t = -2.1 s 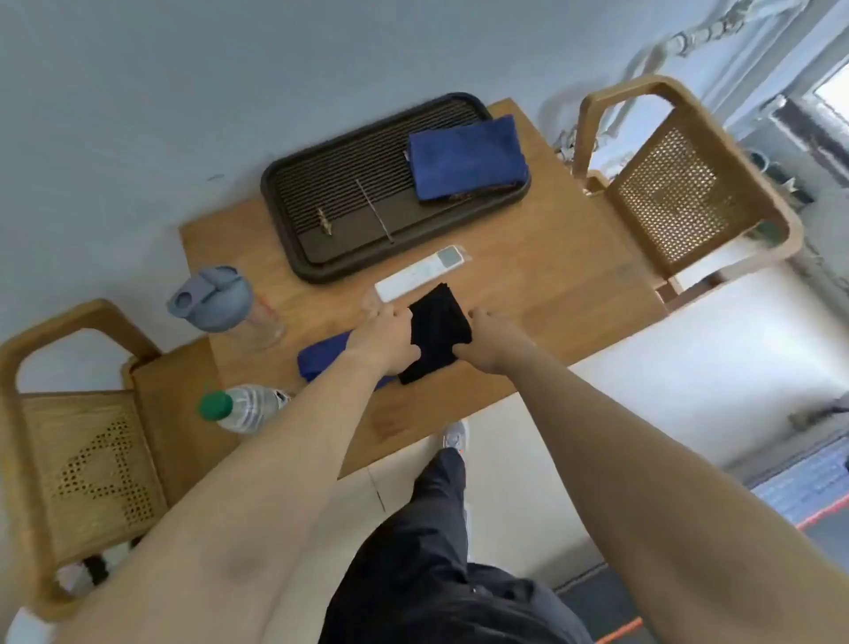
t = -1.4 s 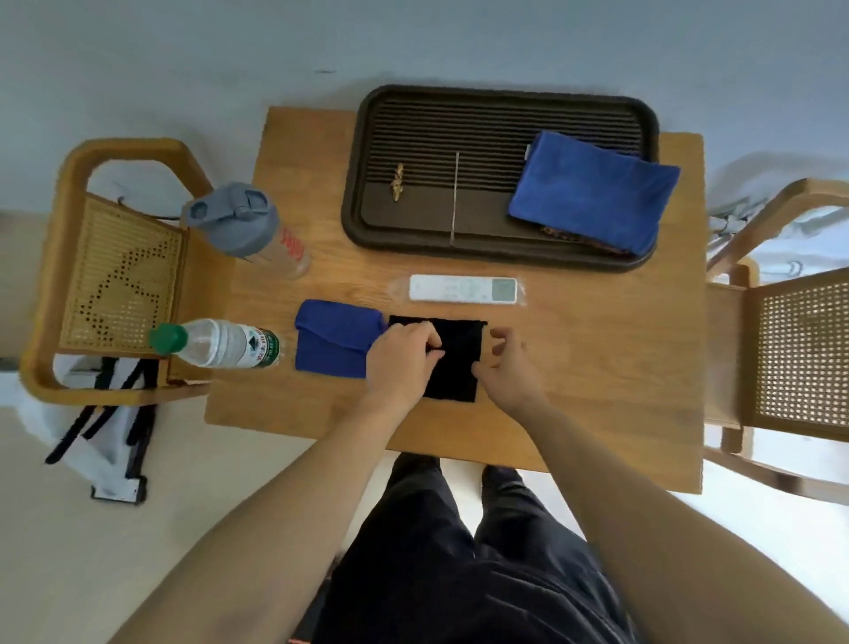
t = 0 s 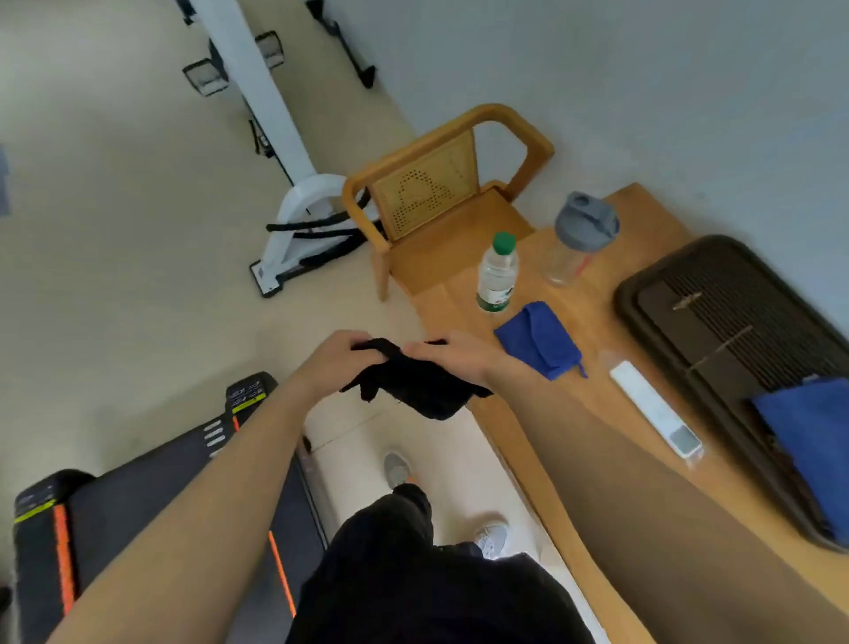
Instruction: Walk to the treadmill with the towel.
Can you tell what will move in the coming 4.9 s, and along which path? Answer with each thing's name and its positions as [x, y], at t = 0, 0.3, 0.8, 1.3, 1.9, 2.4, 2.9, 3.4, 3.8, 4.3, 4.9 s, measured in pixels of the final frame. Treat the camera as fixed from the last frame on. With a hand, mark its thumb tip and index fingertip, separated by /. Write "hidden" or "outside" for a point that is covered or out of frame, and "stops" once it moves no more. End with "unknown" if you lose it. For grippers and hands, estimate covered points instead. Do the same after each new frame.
black towel: [419, 381] [268, 348] [136, 283] [2, 247] outside outside outside outside hidden hidden outside
left hand: [383, 357]/[379, 368] [234, 320]/[230, 330] [104, 272]/[102, 278] outside outside outside outside outside unknown
right hand: [395, 351]/[422, 372] [272, 326]/[276, 323] [141, 261]/[148, 258] outside/[7, 228] outside outside outside outside unknown

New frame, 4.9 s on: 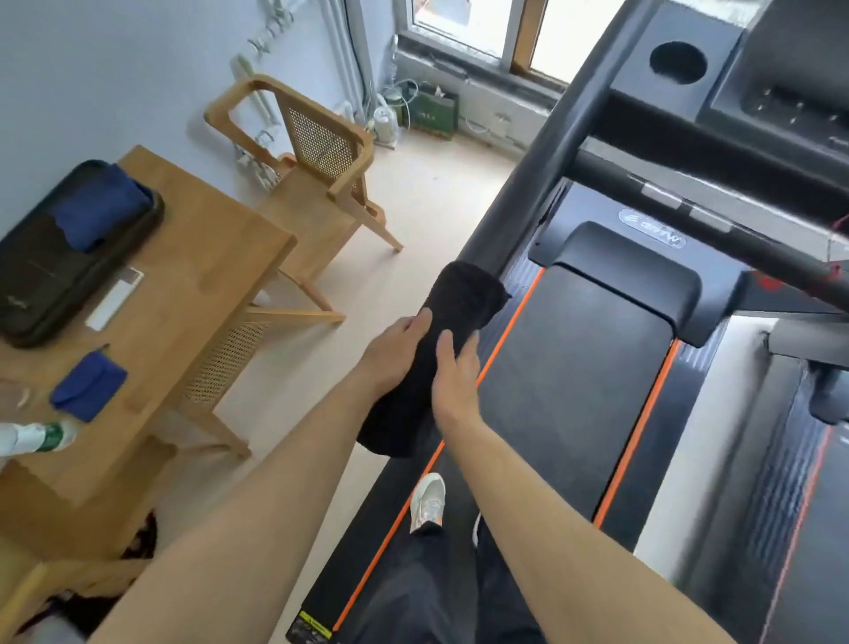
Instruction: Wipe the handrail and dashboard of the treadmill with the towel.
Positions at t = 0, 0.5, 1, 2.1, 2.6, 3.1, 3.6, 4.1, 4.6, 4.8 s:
black towel: [430, 352] [495, 241] [442, 312] [397, 397] [412, 361] [475, 273] [469, 295] [509, 220] [611, 64] [620, 54]
left hand: [434, 309]/[436, 328] [501, 187]/[509, 216] [429, 298]/[441, 305] [356, 407]/[371, 389] [419, 355]/[419, 344] [487, 216]/[489, 237] [473, 257]/[460, 268] [511, 167]/[514, 194] [618, 3]/[601, 41] outside/[616, 19]
right hand: [447, 332]/[476, 328] [520, 209]/[521, 213] [472, 280]/[506, 266] [422, 369]/[419, 366] [426, 379]/[419, 384] [496, 224]/[483, 245] [481, 264]/[474, 272] [527, 163]/[551, 154] outside/[652, 2] outside/[648, 11]

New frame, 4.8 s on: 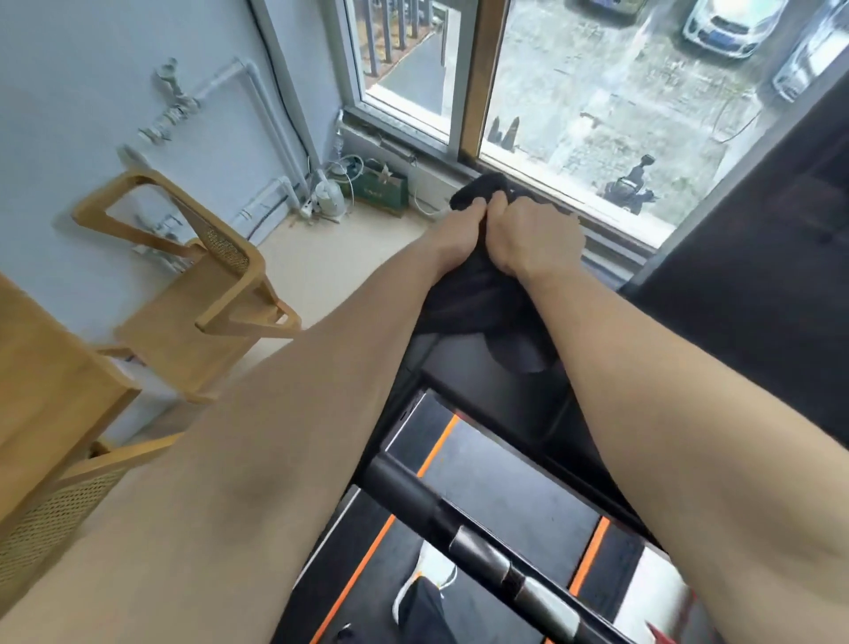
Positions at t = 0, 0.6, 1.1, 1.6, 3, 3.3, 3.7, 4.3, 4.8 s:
black towel: [478, 272] [511, 284] [505, 292] [526, 265] [481, 368] [496, 359] [473, 331] [512, 340] [496, 348]
left hand: [479, 201]/[479, 220] [494, 205]/[486, 222] [532, 216]/[529, 215] [555, 232]/[536, 248] [470, 370]/[485, 326] [494, 325]/[517, 292] [437, 361]/[471, 337] [499, 358]/[515, 324] [480, 330]/[472, 308]
right hand: [505, 197]/[511, 223] [524, 198]/[545, 235] [544, 235]/[551, 247] [568, 225]/[563, 248] [474, 390]/[500, 363] [504, 371]/[547, 362] [477, 343]/[508, 323] [515, 369]/[541, 333] [521, 342]/[528, 300]

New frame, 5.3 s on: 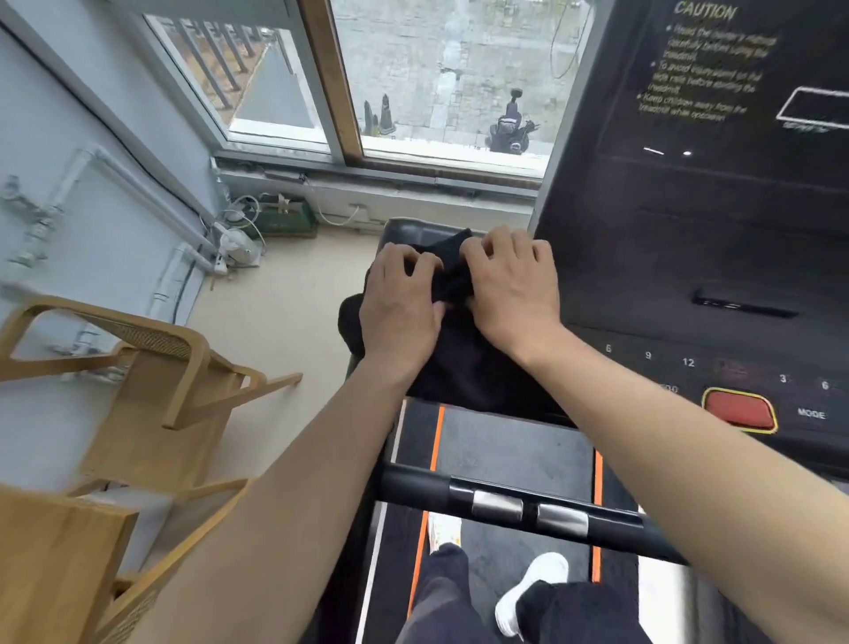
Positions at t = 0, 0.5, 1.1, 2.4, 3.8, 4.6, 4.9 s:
black towel: [454, 332] [453, 327] [440, 328] [491, 343] [434, 350] [441, 325] [444, 290]
left hand: [438, 306]/[434, 269] [452, 286]/[446, 254] [421, 333]/[432, 306] [481, 345]/[480, 297] [434, 403]/[380, 332] [429, 333]/[410, 280] [432, 279]/[415, 232]
right hand: [479, 296]/[476, 255] [495, 311]/[486, 292] [472, 349]/[461, 315] [518, 395]/[527, 354] [479, 392]/[479, 336] [433, 376]/[469, 330] [442, 312]/[478, 267]

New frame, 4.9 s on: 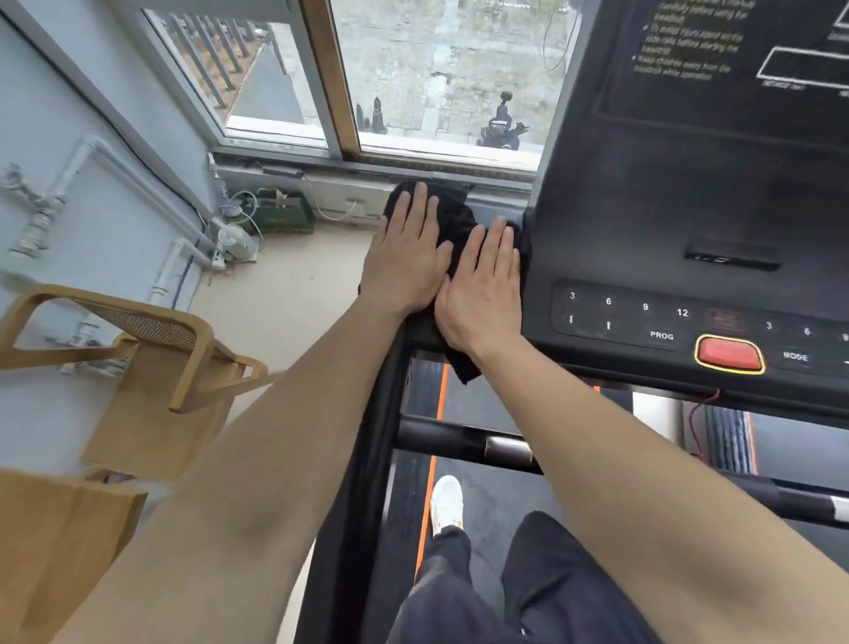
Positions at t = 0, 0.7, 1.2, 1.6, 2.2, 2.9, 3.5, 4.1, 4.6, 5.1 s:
black towel: [454, 252] [435, 337] [423, 419] [463, 400] [480, 372] [464, 311] [546, 328] [599, 341] [586, 334] [656, 341]
left hand: [442, 242]/[425, 198] [414, 367]/[414, 333] [393, 437]/[376, 412] [390, 414]/[395, 423] [440, 382]/[419, 334] [430, 346]/[405, 279] [514, 362]/[513, 295] [566, 351]/[584, 302] [554, 361]/[565, 300] [640, 384]/[628, 311]
right hand: [453, 271]/[485, 230] [484, 372]/[456, 343] [481, 407]/[471, 388] [513, 384]/[511, 378] [524, 355]/[544, 326] [452, 332]/[441, 295] [551, 357]/[553, 306] [623, 365]/[607, 328] [598, 356]/[598, 312] [661, 386]/[669, 326]

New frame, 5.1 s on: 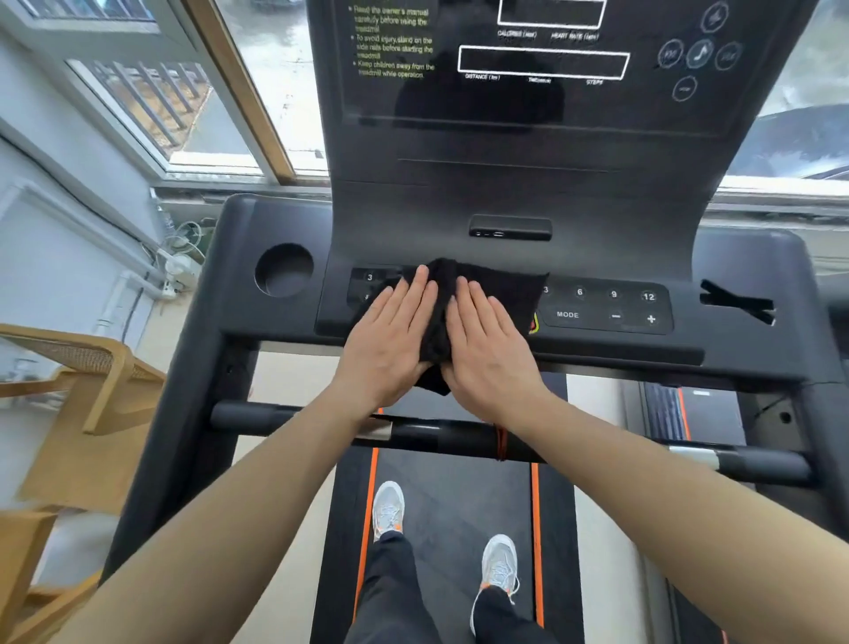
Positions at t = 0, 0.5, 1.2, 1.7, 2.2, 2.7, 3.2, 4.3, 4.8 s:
black towel: [444, 312] [394, 255] [464, 269] [447, 280] [608, 301] [445, 300] [634, 299] [595, 329] [605, 338]
left hand: [432, 352]/[422, 287] [391, 254]/[369, 199] [458, 271]/[448, 214] [434, 263]/[400, 217] [602, 293]/[600, 242] [443, 298]/[428, 253] [631, 294]/[624, 242] [552, 379]/[553, 359] [568, 364]/[574, 352]
right hand: [449, 352]/[457, 298] [395, 258]/[402, 213] [457, 272]/[484, 218] [454, 269]/[450, 221] [614, 303]/[617, 265] [453, 306]/[452, 265] [641, 284]/[658, 229] [570, 372]/[577, 299] [601, 374]/[599, 316]

